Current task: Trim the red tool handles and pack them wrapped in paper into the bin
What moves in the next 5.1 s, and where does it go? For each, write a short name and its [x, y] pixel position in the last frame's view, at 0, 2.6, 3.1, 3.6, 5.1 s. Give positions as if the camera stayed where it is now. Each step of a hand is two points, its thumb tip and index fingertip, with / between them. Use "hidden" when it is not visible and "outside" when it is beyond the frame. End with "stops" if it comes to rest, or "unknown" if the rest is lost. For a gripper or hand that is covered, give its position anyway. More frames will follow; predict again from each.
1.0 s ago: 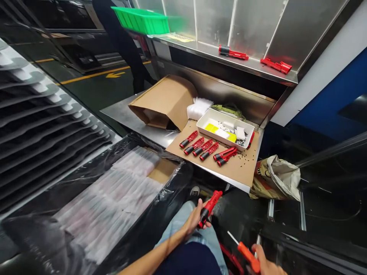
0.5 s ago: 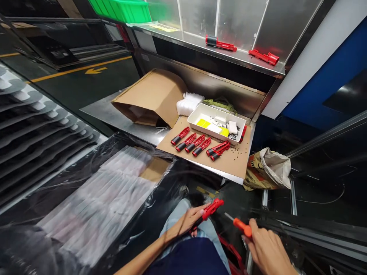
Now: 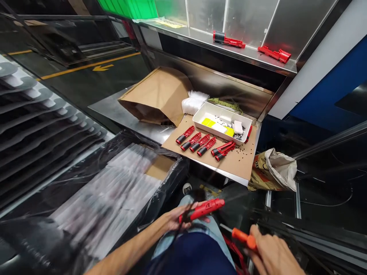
orange-handled trimming tool: [242, 237] [217, 244] [231, 229] [227, 237] hidden
red and black tool handle: [202, 210] [143, 197] stops
red and black tool handle: [185, 135] [204, 210] [198, 211] [203, 205] hidden
left hand: [201, 203]/[208, 208] [198, 196]/[208, 201] [195, 200]/[202, 204] [198, 197]/[204, 197] [129, 176]/[126, 175]
right hand: [255, 238]/[252, 224] [235, 246]/[230, 229] [242, 231]/[241, 219] [241, 232]/[240, 222] unknown

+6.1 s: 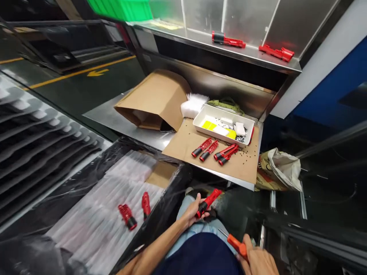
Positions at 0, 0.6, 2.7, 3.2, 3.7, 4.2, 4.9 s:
orange-handled trimming tool: [236, 244] [235, 235] hidden hidden [241, 236] [243, 226] [236, 244]
red and black tool handle: [208, 203] [210, 209] [122, 228] stops
red and black tool handle: [201, 147] [201, 147] [201, 147] [201, 143] [209, 216] [209, 219] hidden
left hand: [202, 191]/[209, 200] [211, 208]/[213, 208] [147, 181]/[139, 179] [200, 145]/[198, 143] [205, 205]/[214, 212] [204, 207]/[211, 212] unknown
right hand: [245, 251]/[243, 235] [246, 239]/[246, 233] unknown

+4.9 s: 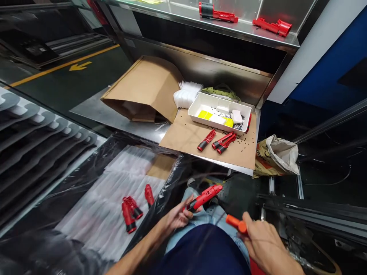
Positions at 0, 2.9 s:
orange-handled trimming tool: [236, 223] [253, 211]
red and black tool handle: [206, 140] [197, 151]

